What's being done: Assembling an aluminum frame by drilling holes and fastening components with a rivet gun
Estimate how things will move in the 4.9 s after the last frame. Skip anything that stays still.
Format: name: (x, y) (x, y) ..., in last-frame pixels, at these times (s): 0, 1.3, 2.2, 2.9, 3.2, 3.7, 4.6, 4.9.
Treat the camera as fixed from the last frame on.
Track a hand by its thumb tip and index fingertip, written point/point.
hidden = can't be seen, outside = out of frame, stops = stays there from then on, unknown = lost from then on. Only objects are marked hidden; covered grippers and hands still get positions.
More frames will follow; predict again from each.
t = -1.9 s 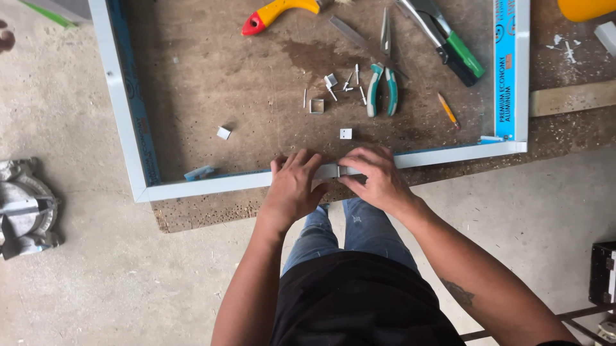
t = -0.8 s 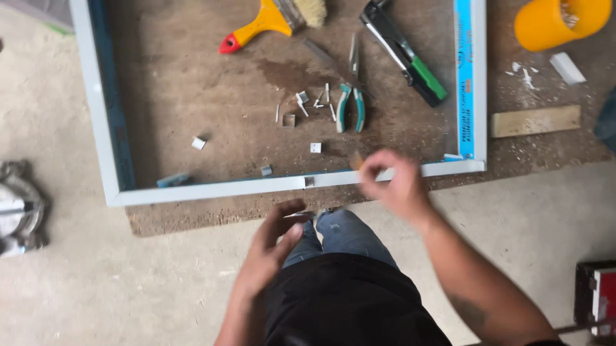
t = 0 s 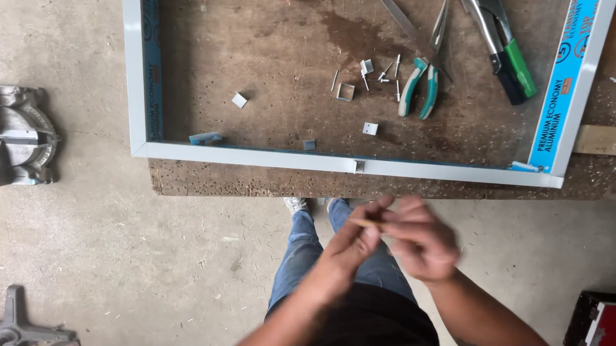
short yellow pencil: (371, 224) (414, 188) (398, 176) (398, 178) (397, 176) (396, 172) (390, 166) (391, 166)
small aluminum angle bracket: (359, 166) (349, 159) stops
left hand: (370, 233)/(390, 205) (341, 160)/(347, 152) (342, 158)/(344, 153) stops
right hand: (409, 234)/(399, 228) (438, 195)/(435, 197) (423, 178)/(421, 182) (422, 180)/(420, 183) (421, 179)/(420, 181) (415, 177)/(421, 178) (402, 173)/(411, 171) (398, 173)/(406, 169)

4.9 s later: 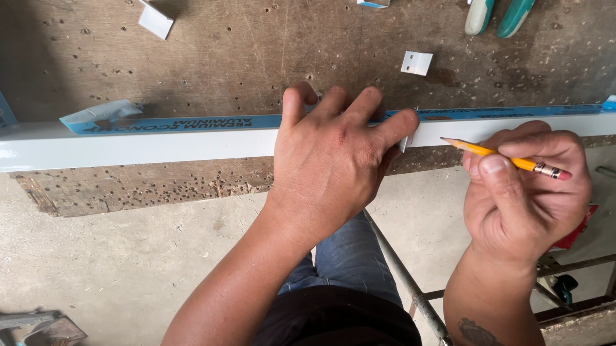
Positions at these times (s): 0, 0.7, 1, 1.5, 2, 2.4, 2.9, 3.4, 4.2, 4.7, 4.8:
short yellow pencil: (506, 159) (489, 161) (482, 159) (462, 163) (457, 163) (456, 165) (469, 164) (469, 149) (459, 155) stops
right hand: (494, 157)/(510, 150) (488, 170)/(490, 154) (473, 170)/(479, 155) (449, 161)/(454, 154) (442, 160)/(447, 153) (440, 161)/(443, 155) (456, 164)/(463, 154) (454, 146)/(463, 138) (443, 146)/(448, 141) stops

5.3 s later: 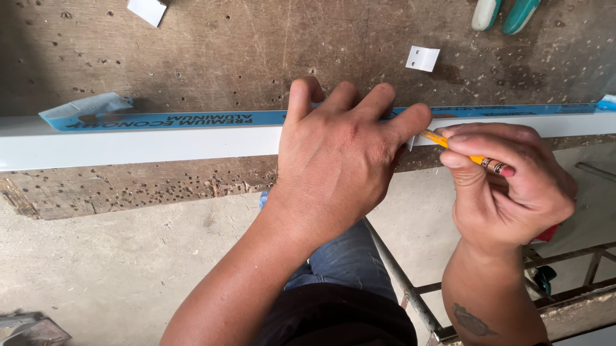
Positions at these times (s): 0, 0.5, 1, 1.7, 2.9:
short yellow pencil: (466, 152) (478, 159) (464, 163) (512, 158) (562, 35)
small aluminum angle bracket: (411, 142) (411, 142) (411, 142) (411, 140) (373, 35)
left hand: (396, 133)/(410, 124) (396, 132)/(410, 124) (397, 134)/(413, 121) (392, 127)/(411, 122) (350, 67)/outside
right hand: (453, 147)/(458, 140) (461, 158)/(471, 150) (450, 161)/(456, 154) (499, 157)/(513, 148) outside

